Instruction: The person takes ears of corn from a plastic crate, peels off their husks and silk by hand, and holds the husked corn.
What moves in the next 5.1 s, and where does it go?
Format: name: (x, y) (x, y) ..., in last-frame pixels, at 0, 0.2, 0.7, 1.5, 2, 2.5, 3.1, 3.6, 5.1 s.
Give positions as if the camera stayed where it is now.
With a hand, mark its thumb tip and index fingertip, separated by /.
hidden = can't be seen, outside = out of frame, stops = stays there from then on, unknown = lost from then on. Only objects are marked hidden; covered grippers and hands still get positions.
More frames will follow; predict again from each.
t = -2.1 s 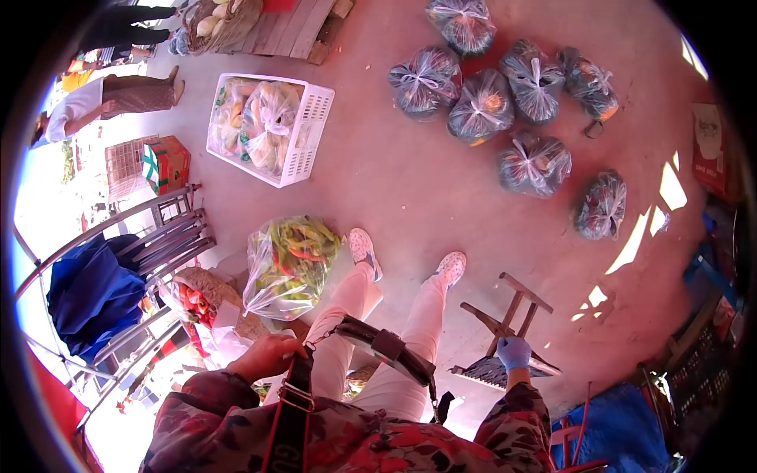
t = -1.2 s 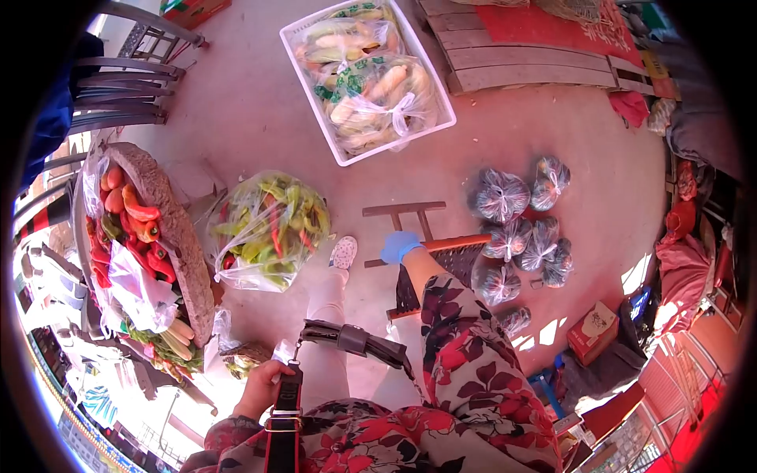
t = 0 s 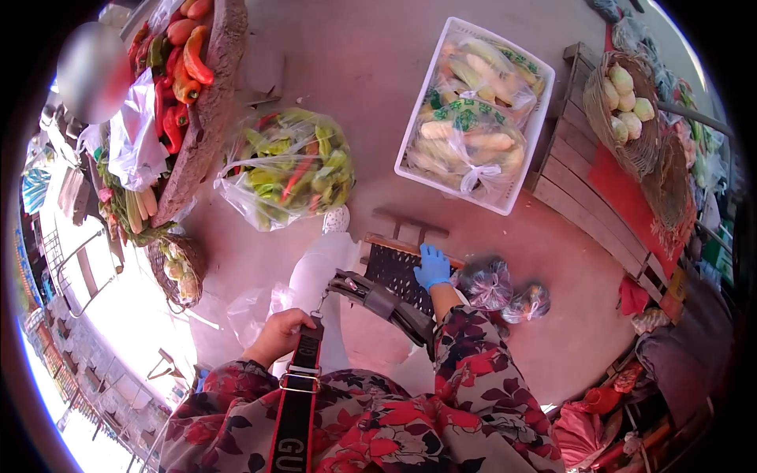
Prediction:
wooden folding stool: (402, 266) (401, 269) (417, 272) hidden hidden hidden hidden hidden hidden
empty clear plastic bag: (255, 311) (262, 308) (277, 302) (297, 293) (321, 304) (379, 311) (403, 183) (427, 181) (424, 187)
left hand: (310, 336)/(310, 327) (306, 308)/(303, 300) (355, 263)/(351, 257) (343, 289)/(342, 289) (321, 288)/(325, 292) (380, 291)/(386, 295) (449, 229)/(448, 222) (458, 233)/(459, 224) (460, 233)/(461, 225)
right hand: (417, 267)/(426, 245) (418, 265)/(420, 256) (400, 299)/(399, 298) (437, 268)/(431, 261) (479, 294)/(473, 289) (523, 287)/(520, 279) (500, 230)/(507, 227) (482, 224)/(490, 219) (485, 224)/(492, 222)

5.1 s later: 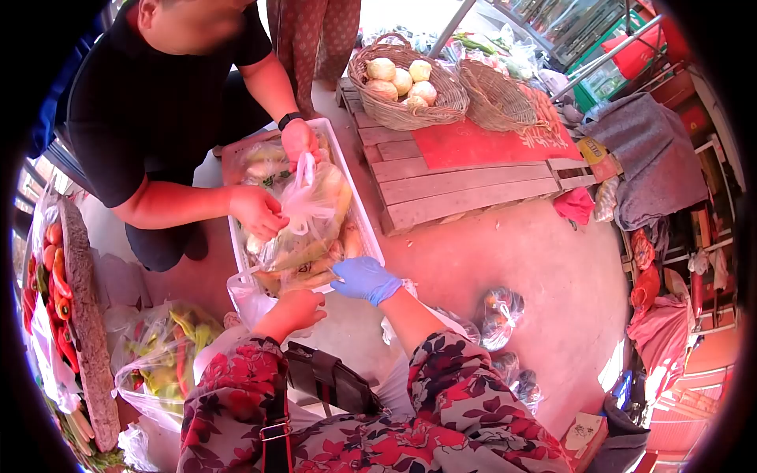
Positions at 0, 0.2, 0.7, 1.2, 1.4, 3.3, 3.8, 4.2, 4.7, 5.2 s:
empty clear plastic bag: (250, 296) (239, 311) (350, 340) (390, 369) (381, 374) hidden (372, 306) (345, 315) (322, 310) (326, 314)
left hand: (324, 313)/(320, 305) (314, 284)/(310, 277) (305, 441)/(291, 369) unknown
right hand: (335, 282)/(344, 275) (329, 285)/(334, 269) (357, 335)/(354, 322) (402, 358)/(400, 351) (393, 363)/(391, 355) unknown

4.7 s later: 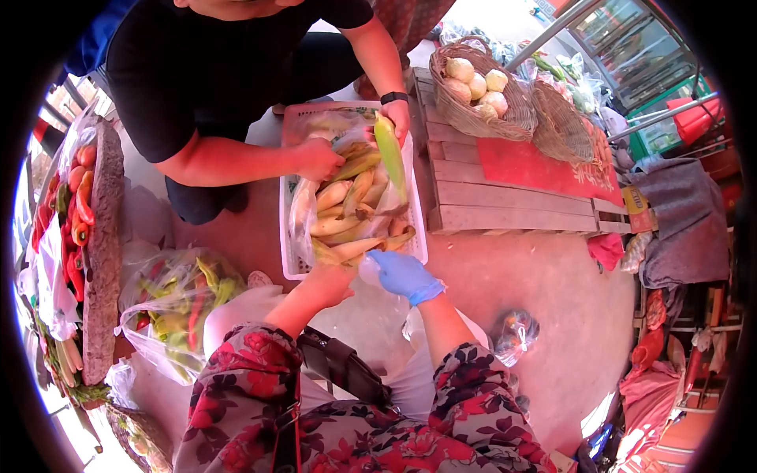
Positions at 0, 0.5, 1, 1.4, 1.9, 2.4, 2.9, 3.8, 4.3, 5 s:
empty clear plastic bag: (367, 296) (371, 300) (380, 302) (381, 322) (383, 334) (395, 255) (353, 257) (110, 380) (99, 331) (69, 320)
left hand: (350, 294)/(350, 276) (351, 298)/(347, 283) (361, 296)/(354, 283) (361, 307)/(355, 291) (357, 323)/(349, 303) (385, 278)/(357, 234) (347, 250)/(346, 242) (111, 398)/(101, 395) (79, 329)/(71, 324) (78, 338)/(61, 331)
right hand: (383, 269)/(373, 255) (383, 276)/(372, 260) (388, 276)/(379, 265) (387, 293)/(390, 291) (383, 312)/(387, 307) (415, 240)/(403, 235) (387, 247)/(377, 234) (312, 374)/(304, 365) (351, 359)/(348, 351) (360, 354)/(358, 349)

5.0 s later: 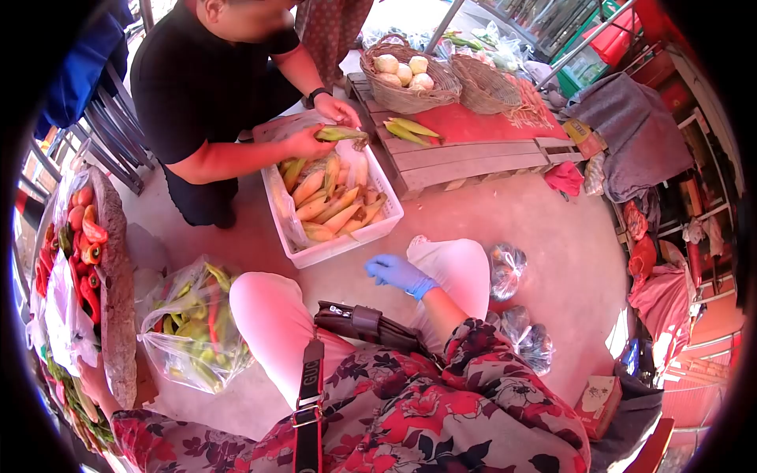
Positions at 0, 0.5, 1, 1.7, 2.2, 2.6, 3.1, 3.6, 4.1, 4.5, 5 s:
empty clear plastic bag: (85, 349) (86, 346) (88, 360) (82, 342) (87, 366) (87, 366) (87, 366) (87, 366) hidden hidden hidden
large ear of corn: hidden hidden hidden hidden hidden hidden (349, 219) (358, 190) (367, 199) (365, 191) (354, 176)
left hand: (98, 356)/(78, 354) (98, 355)/(80, 352) (108, 344)/(101, 351) (104, 340)/(99, 347) (217, 229)/(211, 219) (289, 191)/(285, 187) (257, 177)/(252, 174) (328, 178)/(321, 185) (374, 198)/(354, 184) (370, 188)/(357, 176) (339, 163)/(343, 163)
right hand: (370, 266)/(367, 269) (387, 272)/(381, 273) (388, 270)/(383, 273) (377, 267)/(375, 270) (382, 272)/(379, 276) (356, 240)/(357, 244) (323, 231)/(335, 233) (388, 209)/(384, 216) (373, 170)/(372, 170) (374, 164)/(370, 168) (372, 158)/(364, 157)

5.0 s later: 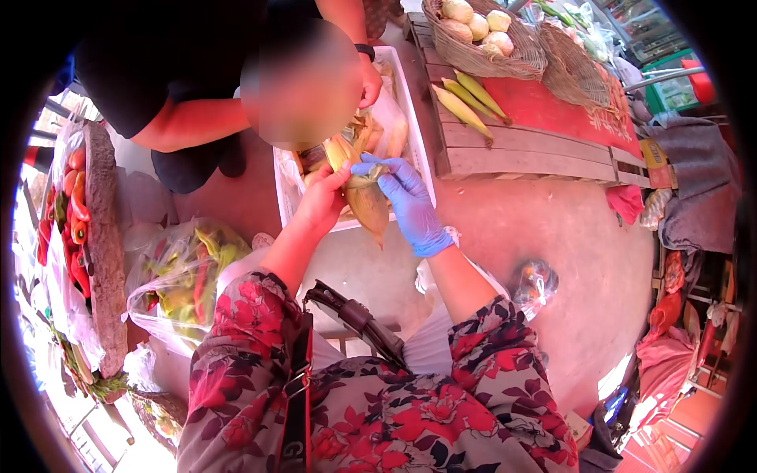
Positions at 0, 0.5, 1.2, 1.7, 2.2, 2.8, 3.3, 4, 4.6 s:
large ear of corn: (358, 187) (347, 184) (351, 171) (327, 175) (335, 209) (304, 193) (335, 198) (369, 189) (465, 130)
bunch of corn husks: hidden hidden hidden hidden hidden (482, 108) (371, 202) (261, 160) (261, 165)
left hand: (343, 158)/(353, 153) (320, 152)/(333, 149) (328, 149)/(338, 140) (318, 150)/(328, 148) (336, 175)/(357, 191) (293, 156)/(339, 164) (328, 166)/(355, 179) (255, 144)/(263, 137) (255, 150)/(262, 144)
right hand: (387, 171)/(376, 165) (398, 208)/(392, 214) (422, 191)/(424, 196) (352, 220)/(381, 212) (351, 268)/(364, 254) (475, 150)/(478, 156) (367, 214)/(374, 200) (403, 193)/(383, 206) (484, 151)/(450, 141)

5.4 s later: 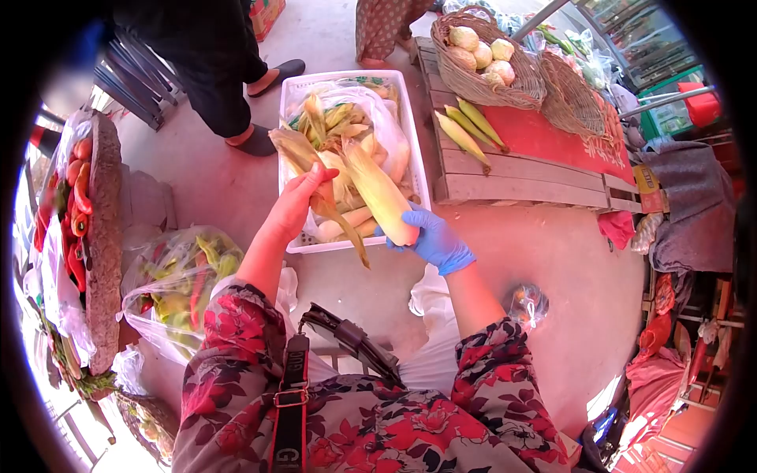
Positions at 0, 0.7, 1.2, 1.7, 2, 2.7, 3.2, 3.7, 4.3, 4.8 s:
large ear of corn: (378, 193) (467, 188) (469, 164) stops
bunch of corn husks: (310, 171) (288, 169) (292, 167) (274, 172) (296, 194) (190, 412) (212, 416) hidden hidden hidden
pale slender ear of corn: (343, 222) (343, 222) (343, 222) (343, 222) (343, 222) (343, 222) (343, 222) (343, 222) (341, 217) (360, 221)
left hand: (315, 164)/(333, 172) (281, 166)/(291, 164) (287, 166)/(294, 164) (287, 176)/(288, 162) (316, 204)/(314, 189) (185, 409)/(183, 412) (163, 400)/(164, 393) (260, 223)/(258, 205) (296, 196)/(294, 185) (378, 227)/(368, 196)
right hand: (407, 212)/(385, 205) (462, 188)/(458, 190) (466, 180)/(470, 174) (390, 185)/(383, 182) (339, 244)/(336, 247) (374, 287)/(369, 284) (397, 297)/(393, 296) (381, 235)/(379, 237) (352, 206)/(359, 201) (385, 196)/(381, 191)

